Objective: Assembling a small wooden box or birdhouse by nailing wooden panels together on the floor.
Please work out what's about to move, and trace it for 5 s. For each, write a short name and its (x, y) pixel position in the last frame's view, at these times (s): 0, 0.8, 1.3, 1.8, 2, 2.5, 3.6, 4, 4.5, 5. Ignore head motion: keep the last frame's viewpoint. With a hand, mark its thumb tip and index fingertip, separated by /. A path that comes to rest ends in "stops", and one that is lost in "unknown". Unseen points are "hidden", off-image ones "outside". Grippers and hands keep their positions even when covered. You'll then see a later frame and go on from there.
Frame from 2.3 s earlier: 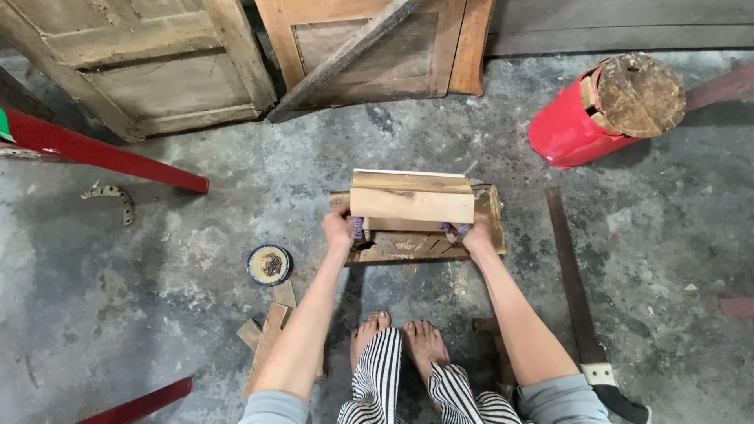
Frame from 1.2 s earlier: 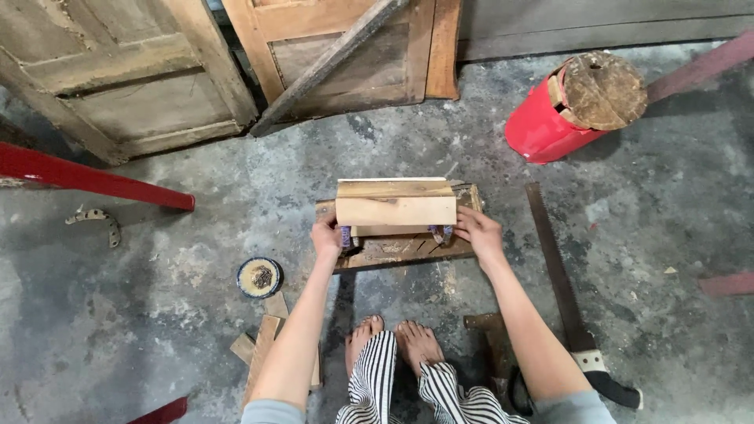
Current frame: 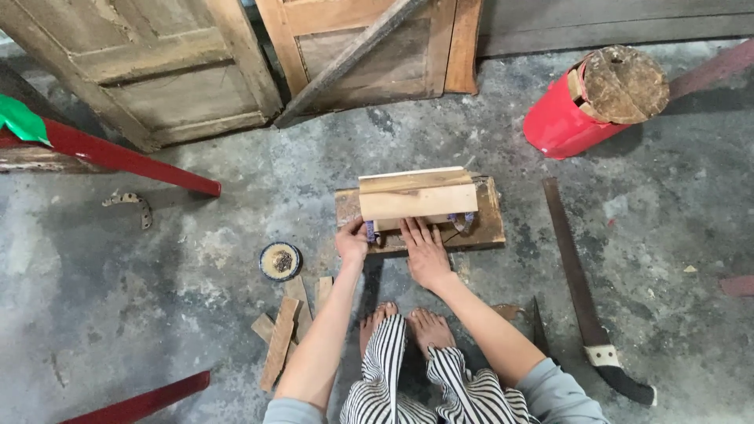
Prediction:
claw hammer with wooden handle: (508, 313) (508, 313) (508, 313) (508, 313) (508, 313) (508, 313) (503, 330) (536, 255) (479, 221) (479, 219)
left hand: (368, 224)/(363, 218) (354, 232)/(357, 225) (357, 227)/(358, 219) stops
right hand: (410, 261)/(402, 222) outside unknown

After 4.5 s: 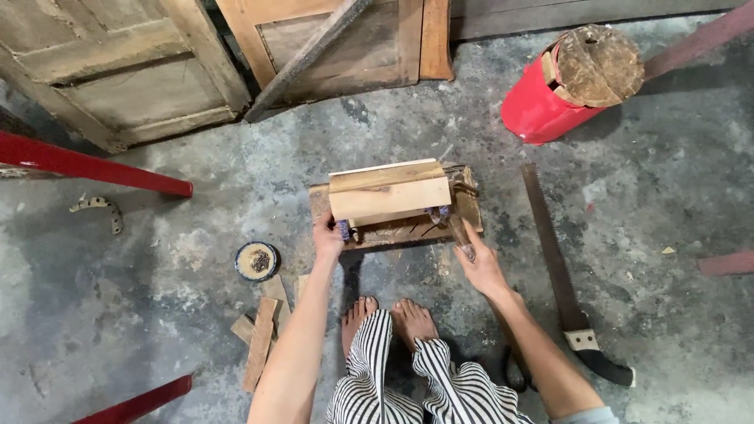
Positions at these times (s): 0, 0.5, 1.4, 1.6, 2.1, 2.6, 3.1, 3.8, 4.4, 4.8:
claw hammer with wooden handle: (458, 212) (458, 210) (454, 212) (455, 210) (464, 213) (486, 311) (473, 316) stops
right hand: (457, 249)/(463, 221) (454, 250)/(459, 216) (452, 246)/(457, 213) (450, 249)/(456, 215) (464, 254)/(474, 226) (479, 353)/(497, 327) (470, 217)/(471, 210) (447, 194)/(442, 193) stops

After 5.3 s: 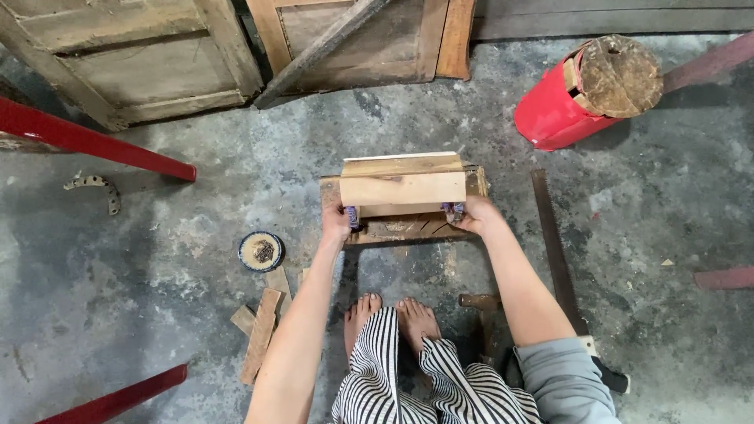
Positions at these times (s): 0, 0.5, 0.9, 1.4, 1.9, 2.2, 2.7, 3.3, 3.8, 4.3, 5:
small wooden slat box with purple straps: (403, 187) (407, 186) (413, 187) (414, 185) stops
left hand: (348, 208)/(350, 197) (349, 209)/(354, 197) (357, 207)/(355, 193) (358, 205)/(354, 194) (361, 208)/(355, 198) (362, 203)/(355, 200) (357, 206)/(355, 201) (355, 209)/(355, 203) (357, 217)/(359, 207) (358, 221)/(361, 209) (365, 225)/(356, 207)
right hand: (455, 195)/(452, 198) (456, 187)/(453, 192) (464, 192)/(459, 192) (426, 247)/(418, 239) (372, 226)/(368, 216) (374, 224)/(371, 216) (379, 225)/(371, 215) stops

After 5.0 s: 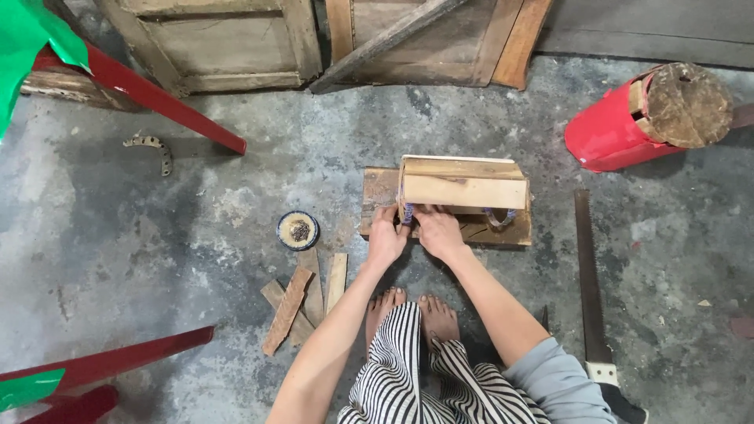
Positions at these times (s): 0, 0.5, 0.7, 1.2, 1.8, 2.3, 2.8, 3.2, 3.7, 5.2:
left hand: (404, 224)/(397, 205) (395, 226)/(396, 206) (375, 233)/(375, 210) (310, 236)/(298, 225) (290, 230)/(292, 227) (290, 233)/(292, 228) (292, 232)/(292, 223) (292, 232)/(291, 227) (298, 234)/(292, 226) (291, 238)/(294, 222)

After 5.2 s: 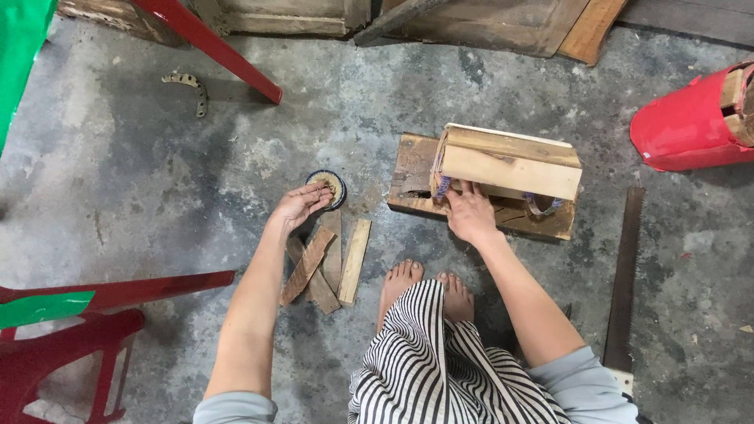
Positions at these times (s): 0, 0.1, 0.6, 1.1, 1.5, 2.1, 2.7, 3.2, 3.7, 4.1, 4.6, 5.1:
small metal nail: hidden hidden hidden hidden hidden hidden (319, 191) (324, 190) (326, 187) (324, 188) (331, 188) (362, 178)
left hand: (317, 199)/(322, 183) (317, 199)/(321, 183) (317, 188)/(319, 177) (325, 197)/(324, 186) (325, 197)/(325, 189) (326, 195)/(321, 188) (314, 186)/(315, 185) (315, 194)/(320, 181) (316, 197)/(318, 177) (320, 197)/(315, 175) (324, 194)/(326, 182) (354, 177)/(359, 169)

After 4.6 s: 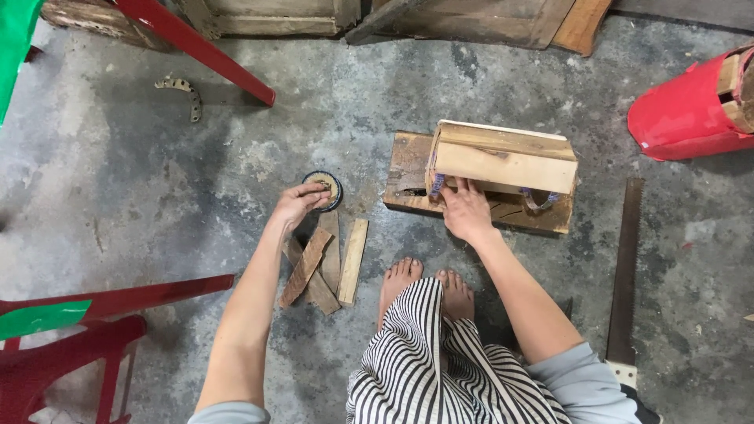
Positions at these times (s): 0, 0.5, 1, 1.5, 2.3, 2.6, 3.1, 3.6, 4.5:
small metal nail: (326, 190) (356, 180) (422, 167) (427, 164) stops
left hand: (319, 196)/(321, 184) (348, 178)/(353, 170) (418, 170)/(419, 164) (424, 168)/(428, 162) (422, 173)/(428, 168) (420, 171)/(426, 166) (424, 164)/(427, 160) (425, 164)/(429, 162) (429, 168)/(429, 166)

